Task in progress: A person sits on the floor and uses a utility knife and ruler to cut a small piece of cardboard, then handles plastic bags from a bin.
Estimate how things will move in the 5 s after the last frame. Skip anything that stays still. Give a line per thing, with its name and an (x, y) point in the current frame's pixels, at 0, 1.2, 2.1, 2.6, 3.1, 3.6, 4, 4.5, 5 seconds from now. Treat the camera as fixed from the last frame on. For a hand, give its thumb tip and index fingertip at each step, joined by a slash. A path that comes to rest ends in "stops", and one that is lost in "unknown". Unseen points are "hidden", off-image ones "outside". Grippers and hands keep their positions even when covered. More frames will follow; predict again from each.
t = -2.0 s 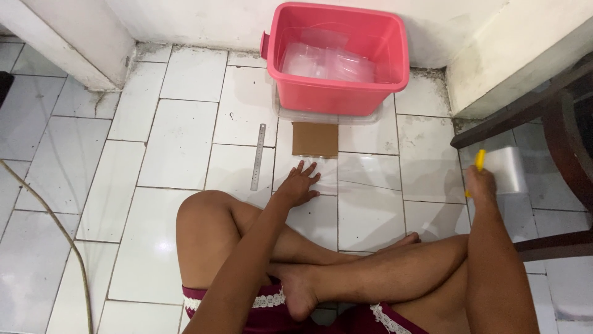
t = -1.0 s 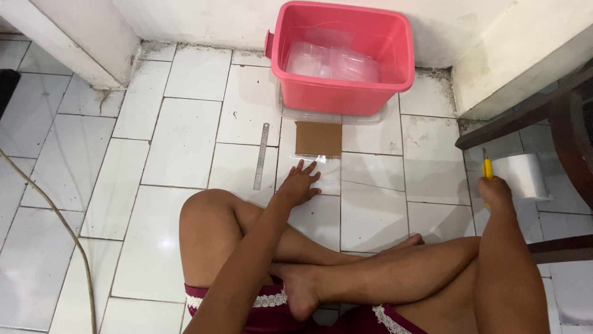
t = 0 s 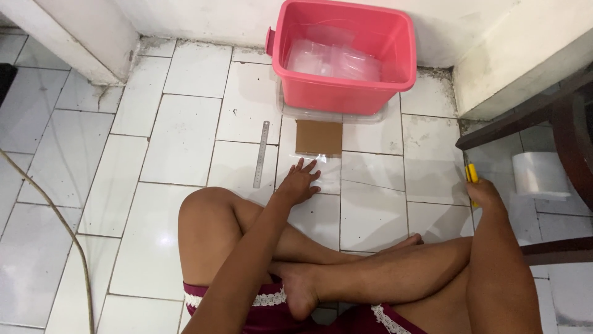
yellow utility knife: (473, 178) (487, 170) (463, 176) (405, 162) (364, 176) (362, 182) (360, 177) (348, 162) (322, 164)
roll of clear plastic: (539, 174) (522, 170) (531, 182) stops
left hand: (318, 189)/(319, 173) (318, 188)/(319, 173) (317, 186)/(317, 174) (320, 185)/(315, 172) (318, 188)/(315, 168) (315, 192)/(313, 170) (313, 190)/(307, 168) stops
right hand: (466, 182)/(471, 186) (479, 174)/(482, 179) (459, 184)/(462, 184) (400, 170)/(406, 163) (357, 190)/(366, 176) (355, 194)/(365, 184) (354, 191)/(363, 178) (347, 169)/(347, 158) (325, 169)/(321, 156)

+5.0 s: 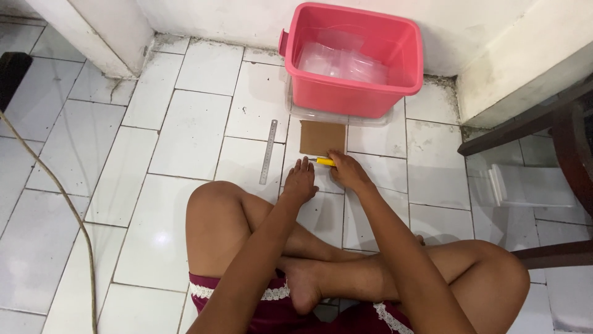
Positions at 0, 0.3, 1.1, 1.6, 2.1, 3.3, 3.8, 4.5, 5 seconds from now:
yellow utility knife: (328, 162) (322, 163) (344, 161) (349, 165) stops
left hand: (317, 189)/(310, 166) (317, 188)/(310, 166) (317, 186)/(309, 166) (295, 163)/(287, 148) (267, 157)/(263, 149) (270, 158)/(268, 157) (270, 158)/(262, 155) (267, 157)/(264, 156) (276, 148)/(271, 145)
right hand: (332, 167)/(328, 155) (328, 167)/(322, 158) (346, 171)/(342, 153) (340, 181)/(349, 171) (341, 179)/(348, 170) (340, 179)/(349, 174) stops

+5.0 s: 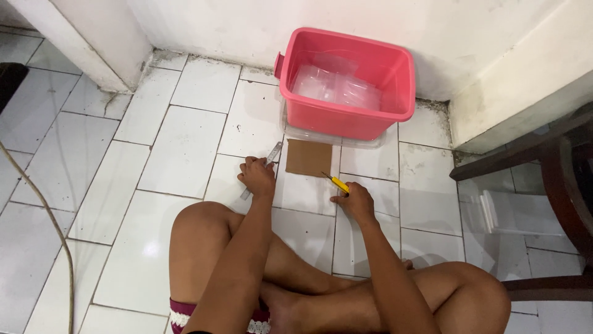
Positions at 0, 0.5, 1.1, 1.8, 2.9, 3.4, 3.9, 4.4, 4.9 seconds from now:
steel ruler: (262, 171) (261, 168) (315, 212) (324, 215) stops
left hand: (270, 166)/(265, 163) (266, 163)/(265, 163) (320, 203)/(325, 195) (327, 213)/(327, 190) (327, 224)/(328, 188) stops
right hand: (332, 200)/(343, 198) (332, 198)/(344, 197) (338, 197)/(346, 196) (339, 198)/(345, 196) (335, 191)/(344, 194) (334, 192)/(344, 194) (334, 192)/(344, 194) (335, 192)/(344, 194) (348, 186)/(351, 178)

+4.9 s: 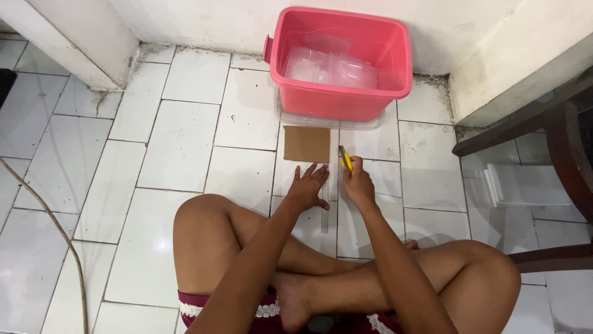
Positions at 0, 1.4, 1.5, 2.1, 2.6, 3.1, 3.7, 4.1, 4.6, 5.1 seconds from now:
yellow utility knife: (347, 162) (335, 175) (335, 175) (335, 185) (339, 212) (341, 213) (337, 176) (339, 197) (344, 216) (336, 173)
right hand: (346, 169)/(350, 161) (336, 181)/(335, 173) (336, 182)/(336, 173) (337, 190)/(336, 182) (337, 214)/(337, 206) (338, 215)/(338, 207) (341, 180)/(340, 171) (339, 196)/(338, 190) (341, 218)/(341, 209) (340, 177)/(339, 170)

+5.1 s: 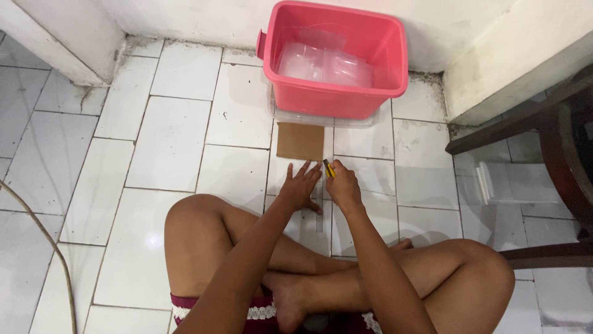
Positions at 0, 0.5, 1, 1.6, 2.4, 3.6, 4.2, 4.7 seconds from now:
yellow utility knife: (331, 172) (334, 212) (336, 179) (348, 167) (347, 172) hidden (334, 164) (334, 164)
steel ruler: (320, 197) (320, 197) (320, 197) (317, 197) (303, 193) stops
clear plastic bag piece: hidden hidden hidden (297, 179) (291, 181) (312, 168) (312, 166) (310, 171)
left hand: (322, 214)/(321, 173) (322, 215)/(320, 174) (323, 214)/(319, 173) (317, 202)/(315, 170) (300, 186)/(303, 177) (311, 167)/(311, 160) (309, 161)/(309, 158) (304, 160)/(304, 159)
right hand: (335, 176)/(334, 168) (336, 215)/(334, 206) (336, 185)/(335, 175) (341, 172)/(348, 167) (330, 177)/(349, 167) (318, 163)/(321, 161) (321, 165)/(332, 156) (310, 251)/(302, 254)

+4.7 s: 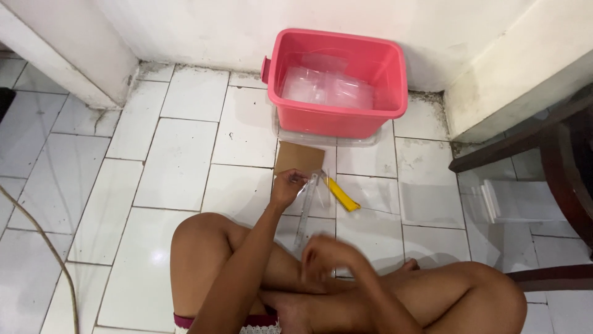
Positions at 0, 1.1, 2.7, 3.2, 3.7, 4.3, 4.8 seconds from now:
clear plastic bag piece: (313, 190) (327, 196) (323, 186) (324, 184) (323, 185) (313, 174) (316, 142)
left hand: (308, 180)/(307, 179) (323, 181)/(321, 184) (321, 176)/(318, 182) (320, 174)/(322, 175) (312, 174)/(321, 171) (306, 158)/(307, 169) (289, 151)/(309, 166)
right hand: (313, 272)/(305, 276) (333, 189)/(335, 190) unknown

